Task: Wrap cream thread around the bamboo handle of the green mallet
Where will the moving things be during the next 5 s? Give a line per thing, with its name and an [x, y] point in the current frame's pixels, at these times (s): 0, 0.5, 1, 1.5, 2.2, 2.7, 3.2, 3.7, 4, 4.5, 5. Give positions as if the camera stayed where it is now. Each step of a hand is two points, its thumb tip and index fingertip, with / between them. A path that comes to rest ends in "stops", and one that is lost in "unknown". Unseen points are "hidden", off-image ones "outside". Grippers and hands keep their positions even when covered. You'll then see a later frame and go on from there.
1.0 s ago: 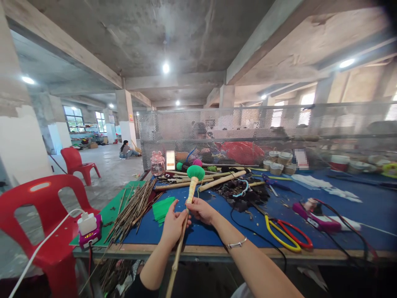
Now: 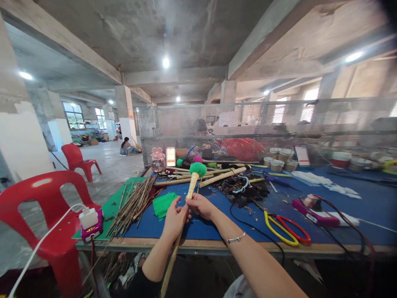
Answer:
left hand: [190, 204]/[180, 196] [189, 203]/[177, 196] [188, 203]/[178, 196] [190, 205]/[180, 196] [188, 205]/[174, 195] [189, 205]/[176, 195] [189, 212]/[187, 209] [192, 209]/[186, 203] [190, 207]/[182, 198] stops

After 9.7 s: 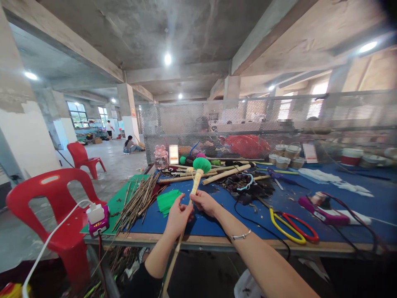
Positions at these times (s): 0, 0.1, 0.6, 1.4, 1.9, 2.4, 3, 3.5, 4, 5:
left hand: [194, 204]/[185, 194] [195, 205]/[184, 193] [193, 204]/[183, 193] [191, 203]/[182, 194] [191, 202]/[182, 194] [191, 203]/[181, 194] [191, 201]/[183, 195] [191, 203]/[180, 193] [191, 202]/[178, 192] [184, 194]/[187, 196]

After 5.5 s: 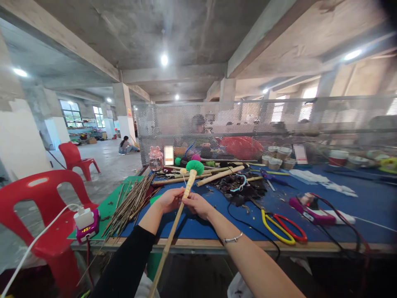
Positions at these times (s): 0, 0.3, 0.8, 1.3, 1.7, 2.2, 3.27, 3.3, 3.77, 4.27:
bamboo mallet with green head: [185, 197] [185, 197] [185, 196] [186, 195] [186, 196] [188, 196] [191, 194] [191, 194] [208, 192] [227, 189]
left hand: [186, 190]/[191, 195] [185, 194]/[190, 191] [186, 190]/[183, 186] [186, 205]/[185, 206] [184, 204]/[186, 208] [166, 199]/[169, 197] [190, 195]/[193, 204] [190, 195]/[193, 206] [177, 208]/[175, 213] [162, 226]/[165, 220]
right hand: [182, 199]/[184, 201] [183, 198]/[185, 203] [184, 196]/[187, 201] [185, 195]/[183, 195] [186, 195]/[186, 196] [184, 195]/[189, 197] [191, 194]/[189, 195] [191, 194]/[189, 195] [210, 189]/[206, 191] [230, 184]/[226, 185]

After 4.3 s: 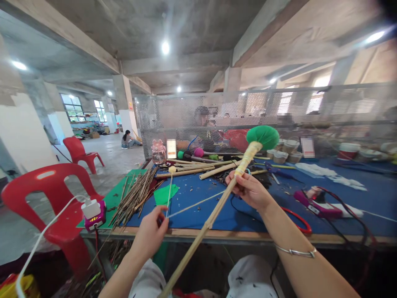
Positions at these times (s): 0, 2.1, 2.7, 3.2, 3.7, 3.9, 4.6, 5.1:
bamboo mallet with green head: [233, 182] [221, 199] [191, 185] [190, 187] stops
small ball of cream thread: [172, 170] [206, 155] [204, 159] [204, 159] [204, 159] [204, 159] [204, 159] hidden
left hand: [168, 217]/[170, 212] [206, 157]/[205, 155] [198, 201]/[190, 200] [192, 194]/[192, 198] [190, 196]/[188, 198] [192, 197]/[190, 201] [190, 195]/[186, 192] [192, 197]/[187, 192]
right hand: [236, 177]/[232, 178] [218, 198]/[216, 205] [187, 186]/[191, 188] [189, 188]/[190, 189] stops

